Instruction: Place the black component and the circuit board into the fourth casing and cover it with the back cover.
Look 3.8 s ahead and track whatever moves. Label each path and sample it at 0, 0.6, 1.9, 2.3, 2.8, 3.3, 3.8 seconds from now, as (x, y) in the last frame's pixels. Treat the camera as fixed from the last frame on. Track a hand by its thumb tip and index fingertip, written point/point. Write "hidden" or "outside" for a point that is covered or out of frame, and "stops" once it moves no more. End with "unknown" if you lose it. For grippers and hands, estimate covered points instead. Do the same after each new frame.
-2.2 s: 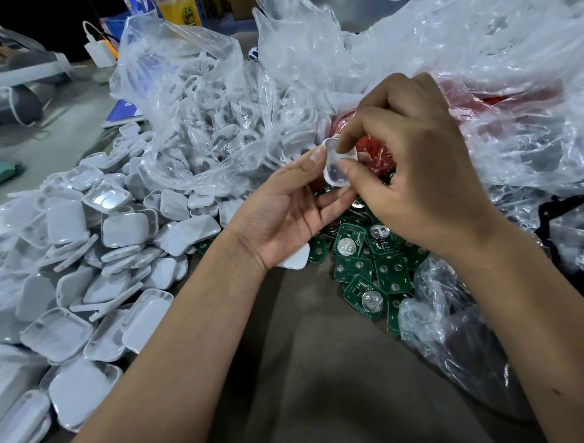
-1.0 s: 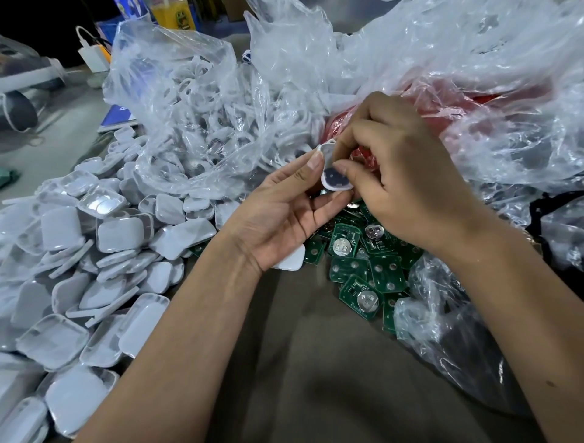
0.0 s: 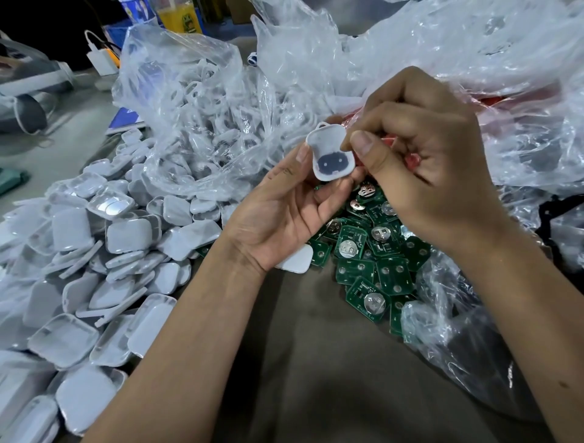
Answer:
white plastic casing with loop: (330, 153) (326, 153) (314, 144) (313, 145) (276, 134) (281, 140) (332, 198)
black button pad: (332, 164) (325, 164) (313, 158) (316, 154) (286, 135) (292, 137) (339, 199)
green circuit board with coin battery: (349, 245) (349, 245) (349, 245) (349, 245) (349, 245) (341, 230) (376, 158)
left hand: (313, 151)/(342, 131) (309, 152)/(332, 139) (300, 142)/(329, 130) (296, 141)/(323, 133) (278, 141)/(290, 120) (293, 152)/(286, 126) (339, 218)/(325, 181)
right hand: (358, 131)/(353, 145) (346, 145)/(346, 168) (337, 153)/(320, 147) (338, 148)/(323, 120) (318, 215)/(323, 211) (332, 210)/(345, 213) (381, 141)/(377, 142)

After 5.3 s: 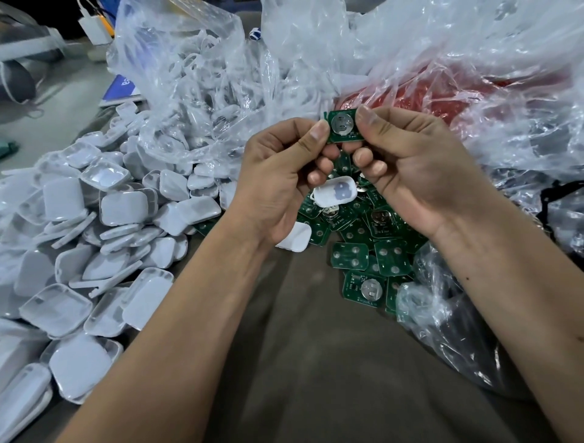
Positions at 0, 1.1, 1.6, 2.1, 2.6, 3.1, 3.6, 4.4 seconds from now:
green circuit board with coin battery: (344, 125) (340, 131) (331, 135) (329, 137) (322, 117) (331, 152) (324, 152) (337, 154)
left hand: (323, 134)/(330, 146) (313, 121)/(325, 144) (309, 129)/(322, 146) (311, 132)/(322, 146) (310, 121)/(316, 130) (333, 160)/(330, 158) (328, 160)/(323, 165) (340, 160)/(335, 160)
right hand: (364, 116)/(349, 129) (351, 123)/(353, 140) (344, 125)/(344, 140) (346, 125)/(344, 143) (352, 130)/(349, 154) (347, 148)/(354, 164) (339, 145)/(348, 162) (350, 133)/(353, 163)

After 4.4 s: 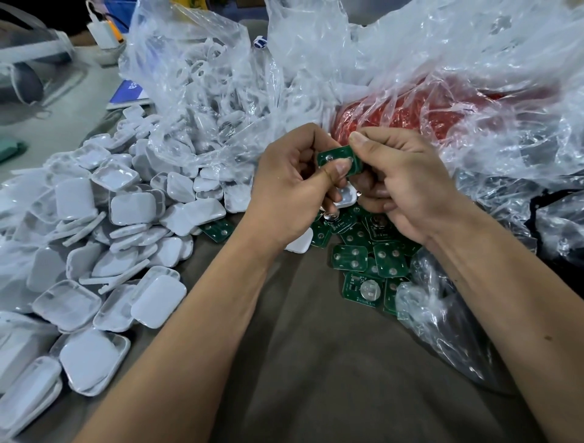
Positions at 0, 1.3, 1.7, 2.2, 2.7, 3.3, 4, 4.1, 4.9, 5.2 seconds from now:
green circuit board with coin battery: (339, 161) (334, 157) (327, 159) (328, 153) (334, 153) (337, 159) (338, 155) (337, 157) (331, 158) (327, 157)
left hand: (342, 166)/(336, 166) (340, 163)/(333, 168) (332, 166)/(323, 172) (331, 161)/(322, 166) (329, 156)/(330, 166) (336, 156)/(341, 165) (331, 154)/(336, 164) (330, 156)/(336, 166) stops
right hand: (351, 140)/(353, 169) (351, 153)/(366, 178) (343, 154)/(354, 176) (344, 149)/(353, 174) (353, 130)/(355, 158) (349, 140)/(356, 163) (348, 130)/(352, 160) (345, 130)/(349, 158) (351, 160)/(355, 171) (348, 159)/(351, 171)

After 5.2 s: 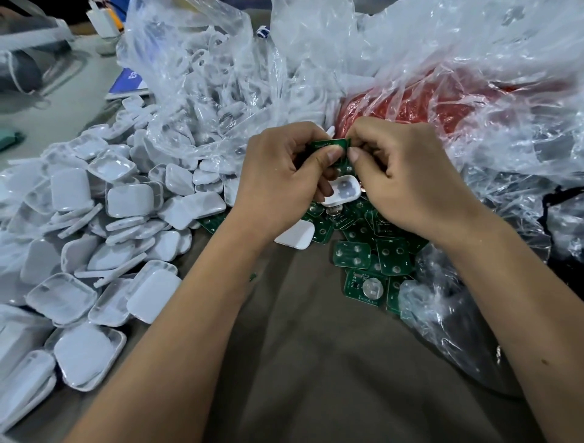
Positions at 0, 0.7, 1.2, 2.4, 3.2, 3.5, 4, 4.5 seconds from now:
white plastic casing with loop: (341, 190) (341, 190) (341, 190) (338, 187) (331, 144) (345, 145) (347, 151) (347, 153)
green circuit board with coin battery: (329, 151) (328, 150) (329, 142) (367, 127) (352, 134) (353, 134) (353, 144) (352, 146)
left hand: (329, 151)/(334, 160) (329, 151)/(331, 163) (313, 144)/(327, 153) (346, 203)/(331, 184) (340, 160)/(328, 134) (353, 155)/(339, 134) (367, 152)/(340, 126) (361, 159)/(340, 123)
right hand: (352, 152)/(354, 166) (350, 155)/(359, 170) (339, 182)/(361, 209) (365, 140)/(365, 111) (365, 131)/(360, 119) (364, 121)/(367, 117) (366, 127)/(367, 127) (364, 128)/(365, 129)

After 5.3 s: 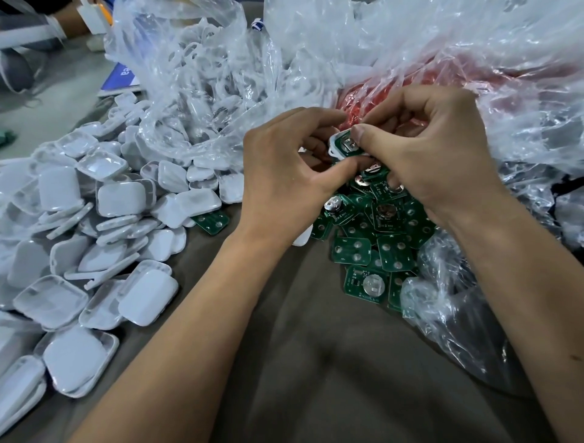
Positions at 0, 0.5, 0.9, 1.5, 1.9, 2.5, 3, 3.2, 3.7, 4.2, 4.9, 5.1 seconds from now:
white plastic casing with loop: (347, 144) (347, 135) (340, 135) (341, 122) (343, 132) stops
green circuit board with coin battery: (349, 142) (348, 135) (342, 135) (340, 125) (342, 134) (347, 137) stops
left hand: (365, 155)/(341, 119) (360, 148)/(332, 119) (315, 118)/(331, 124) (324, 122)/(341, 121) (329, 131)/(347, 126) (329, 130)/(352, 131) (331, 131)/(349, 133) (331, 128)/(352, 134) (327, 132)/(350, 134) (327, 130)/(349, 135) stops
right hand: (350, 129)/(362, 129) (354, 131)/(360, 135) (340, 124)/(363, 131) (345, 115)/(376, 123) (345, 127)/(350, 108) (348, 132)/(359, 116) (346, 135)/(354, 124) (347, 136)/(357, 122) (343, 138)/(358, 127) (343, 137)/(360, 125) (345, 137)/(360, 124) (341, 136)/(357, 114)

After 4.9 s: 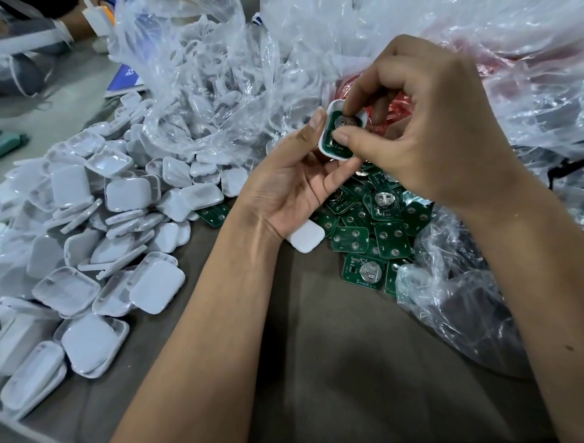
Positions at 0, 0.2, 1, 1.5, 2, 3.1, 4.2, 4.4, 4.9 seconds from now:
white plastic casing with loop: (342, 131) (340, 126) (340, 122) (343, 123) (339, 122) (340, 119) (332, 123) (332, 122) (322, 116)
green circuit board with coin battery: (342, 133) (340, 130) (340, 127) (342, 126) (339, 123) (340, 121) (332, 127) (332, 126) (321, 118)
left hand: (323, 120)/(346, 124) (322, 117)/(345, 123) (334, 122)/(357, 116) (339, 124)/(359, 116) (324, 124)/(337, 104) (323, 120)/(348, 105) (329, 116)/(352, 108) (326, 117)/(349, 110) (308, 109)/(353, 109)
right hand: (338, 128)/(353, 114) (334, 127)/(350, 105) (332, 125)/(354, 93) (340, 118)/(354, 95) (339, 118)/(334, 94) (365, 66)/(346, 77) (359, 77)/(335, 100) (358, 76)/(334, 99) (351, 75)/(330, 90)

